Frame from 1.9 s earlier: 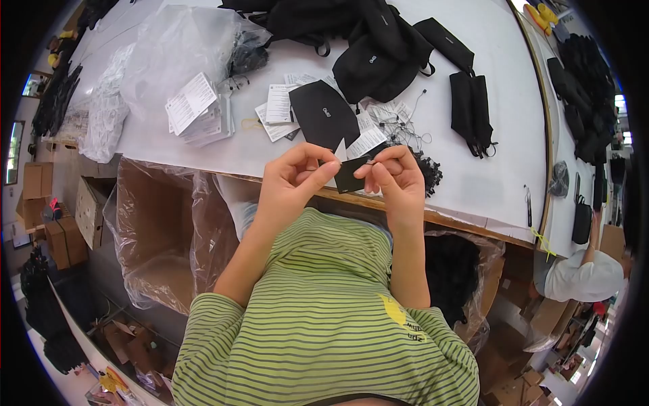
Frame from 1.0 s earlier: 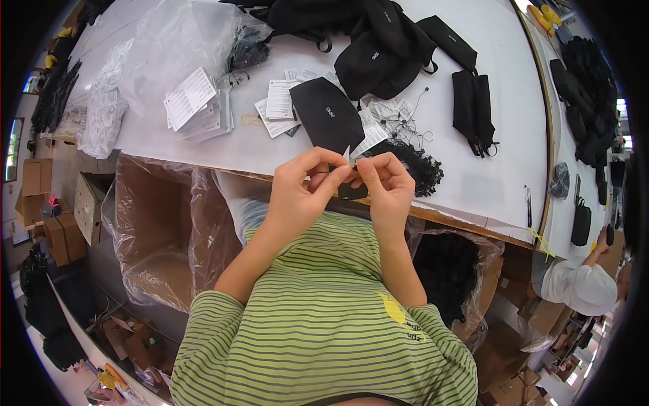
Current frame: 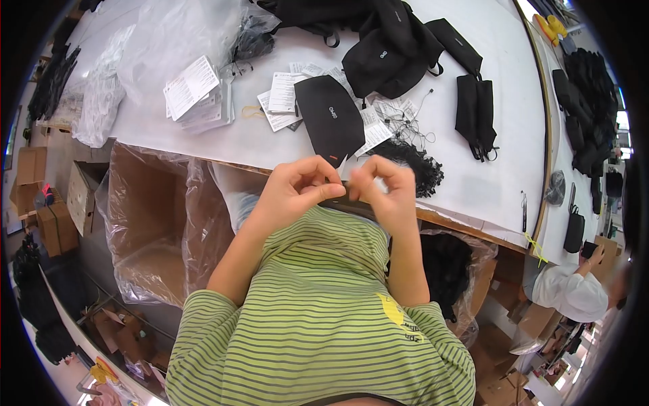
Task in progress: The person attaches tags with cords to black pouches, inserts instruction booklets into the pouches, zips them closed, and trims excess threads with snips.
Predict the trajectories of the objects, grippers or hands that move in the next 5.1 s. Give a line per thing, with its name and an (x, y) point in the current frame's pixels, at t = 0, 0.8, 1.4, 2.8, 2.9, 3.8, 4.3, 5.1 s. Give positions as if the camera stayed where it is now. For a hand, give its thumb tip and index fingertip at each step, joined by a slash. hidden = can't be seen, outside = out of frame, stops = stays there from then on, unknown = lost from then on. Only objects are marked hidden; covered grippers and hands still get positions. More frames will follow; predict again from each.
black zip pouch: (331, 117) (340, 149) (336, 173) (287, 143) (285, 161) (319, 207) (306, 197) (315, 196)
black and white booklet tag with cord: (343, 183) (342, 199) (343, 220) (401, 189) (404, 181) (411, 166) (412, 146) (396, 137)
left hand: (343, 194)/(336, 184) (321, 156)/(328, 144) (312, 177)/(322, 168) (278, 176)/(264, 165) (272, 186)/(260, 174) (301, 234)/(294, 221) (294, 223)/(290, 209) (301, 212)/(300, 201)
right hand: (349, 175)/(356, 183) (378, 157)/(370, 145) (372, 177)/(360, 164) (380, 212)/(393, 169) (395, 200)/(408, 168) (419, 142)/(406, 161) (420, 132)/(405, 139) (412, 124)/(394, 127)

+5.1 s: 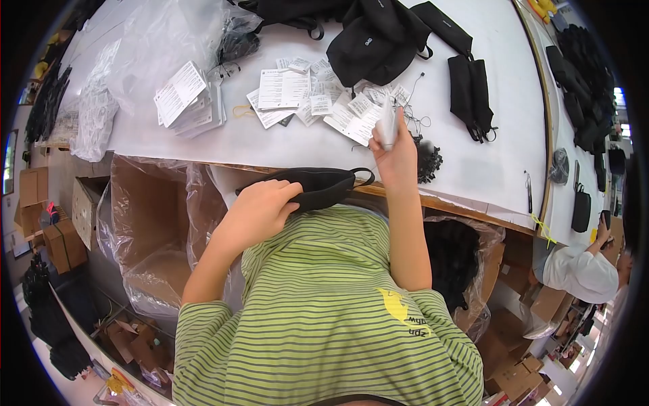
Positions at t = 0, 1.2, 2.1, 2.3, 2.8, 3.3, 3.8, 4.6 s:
black zip pouch: (307, 189) (332, 198) (289, 138) (279, 141) (279, 153) (299, 156) (301, 160) (317, 165)
left hand: (296, 206)/(295, 195) (337, 154)/(337, 146) (283, 161)/(303, 138) (278, 153)/(295, 141) (261, 155)/(295, 155) (284, 162)/(310, 140) (293, 167)/(312, 141) (302, 159)/(318, 148)
right hand: (403, 108)/(385, 113) (353, 219)/(360, 204) (324, 183)/(326, 168) (322, 188)/(326, 170) (328, 187)/(337, 175) (332, 154)/(317, 139) (322, 137)/(313, 122) (334, 158)/(342, 153)

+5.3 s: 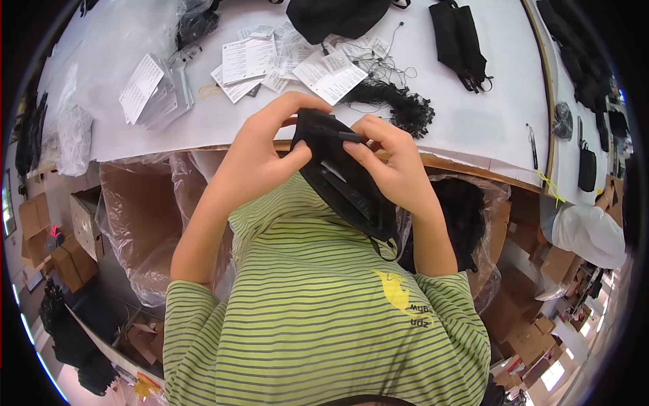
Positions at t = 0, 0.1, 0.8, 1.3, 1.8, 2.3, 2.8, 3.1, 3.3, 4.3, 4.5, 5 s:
black zip pouch: (345, 175) (346, 184) (369, 209) (383, 216) (361, 208) (340, 215) (336, 213) (338, 213) (337, 213) (338, 213) (338, 213) (339, 208)
thread snips with yellow cord: (533, 147) (533, 147) (533, 147) (534, 146) (500, 149) (375, 182) (366, 180) (362, 179) (363, 178) (367, 178) (364, 178) (467, 119)
left hand: (314, 143)/(325, 110) (307, 145)/(316, 127) (341, 155)/(345, 160) (353, 162)/(339, 163) (358, 164)/(353, 165) (347, 163)/(344, 166) (342, 158)/(340, 161) (344, 159)/(342, 161) (345, 158)/(340, 163) (345, 158)/(341, 162) (346, 156)/(342, 161) (337, 162)/(332, 169)
right hand: (347, 145)/(354, 145) (346, 151)/(357, 153) (463, 118)/(457, 116) (531, 149)/(536, 156) (507, 134)/(499, 125) (386, 189)/(393, 173) (381, 187)/(387, 168) (378, 185)/(383, 168) (378, 184)/(383, 167) (379, 186)/(385, 169) (377, 187)/(383, 168) (464, 111)/(472, 109)

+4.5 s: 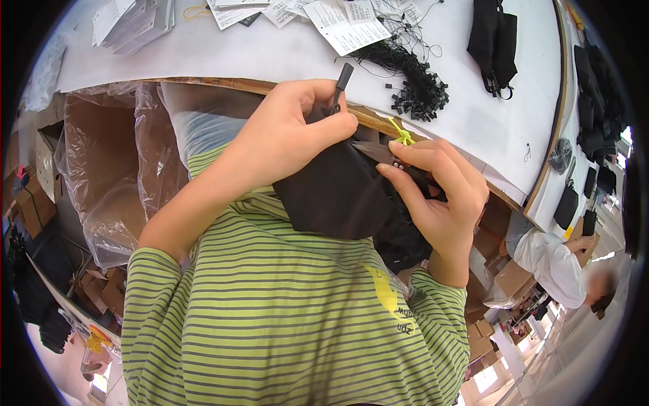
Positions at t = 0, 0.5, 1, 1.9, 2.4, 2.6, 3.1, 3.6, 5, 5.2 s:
black zip pouch: (331, 191) (337, 186) (369, 177) (303, 121) (278, 89) (284, 95) (315, 69) (321, 84) (287, 86) (264, 70)
thread snips with yellow cord: (387, 157) (491, 121) (509, 152) (508, 165) stops
left hand: (360, 120)/(350, 124) (350, 125)/(338, 132) (311, 111)/(309, 117) (268, 80)/(266, 78) (259, 126)/(278, 98) (260, 127)/(286, 110) (308, 92)/(315, 73) (309, 99)/(301, 80) (297, 71)/(299, 50) (275, 42)/(284, 34)
right hand: (386, 168)/(404, 149) (485, 111)/(493, 112) (504, 145)/(510, 150) (354, 135)/(353, 114) (319, 102)/(321, 88) (318, 89)/(319, 79) (336, 99)/(345, 64) (381, 129)/(389, 128) (346, 45)/(360, 41) (302, 104)/(313, 96)

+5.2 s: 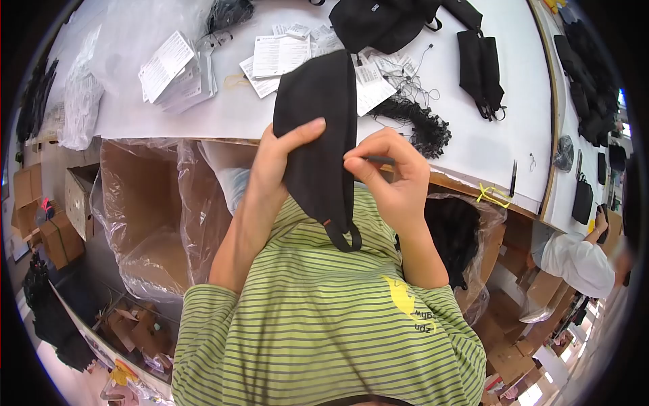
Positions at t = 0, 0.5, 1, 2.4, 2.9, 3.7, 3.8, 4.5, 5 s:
black zip pouch: (317, 142) (300, 135) (321, 114) (498, 57) (485, 57) (474, 63) stops
black and white booklet tag: hidden hidden hidden (167, 56) (167, 56) (145, 58) (142, 56) (293, 129) (292, 143)
thin black tag cord: hidden hidden hidden hidden hidden hidden hidden (455, 62) (504, 82)
left hand: (318, 119)/(320, 108) (297, 108)/(306, 99) (284, 108)/(308, 95) (264, 96)/(274, 90) (147, 61)/(139, 52) (131, 62)/(125, 65) (130, 63)/(128, 61) (280, 105)/(280, 93) (300, 119)/(308, 112)
right hand: (344, 163)/(351, 158) (329, 196)/(336, 191) (336, 169)/(348, 132) (500, 98)/(513, 111) (461, 83)/(468, 80) (430, 75)/(435, 74) (427, 75)/(433, 74) (482, 45)/(487, 35) (515, 68)/(526, 42)

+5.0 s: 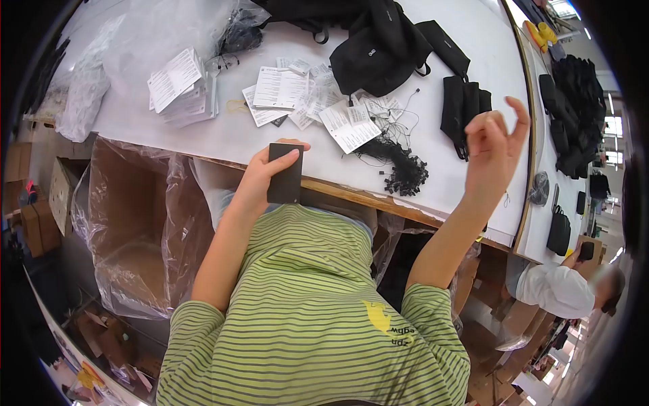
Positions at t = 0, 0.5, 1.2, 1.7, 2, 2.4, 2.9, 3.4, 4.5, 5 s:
black and white booklet tag: (285, 173) (305, 167) (309, 178) (319, 178) (316, 178) (315, 180) (316, 177) (315, 186) (315, 194) (312, 197)
thin black tag cord: (477, 130) (341, 160) (333, 166) (337, 164) (335, 164) (332, 161) (336, 161) (340, 167) (334, 173) (333, 177)
left hand: (295, 152)/(302, 146) (291, 176)/(284, 152) (312, 178)/(317, 159) (320, 182)/(324, 163) (319, 184)/(320, 157) (320, 187)/(325, 154) (318, 186)/(320, 156) (319, 186)/(331, 163) (326, 179)/(322, 171) (325, 183)/(328, 174)
right hand: (487, 118)/(500, 94) (345, 160)/(342, 159) (328, 165)/(334, 160) (336, 166)/(339, 159) (336, 171)/(341, 165) (330, 172)/(336, 166) (331, 171)/(335, 164) (339, 174)/(342, 171) (334, 179)/(336, 174) (329, 181)/(335, 179)

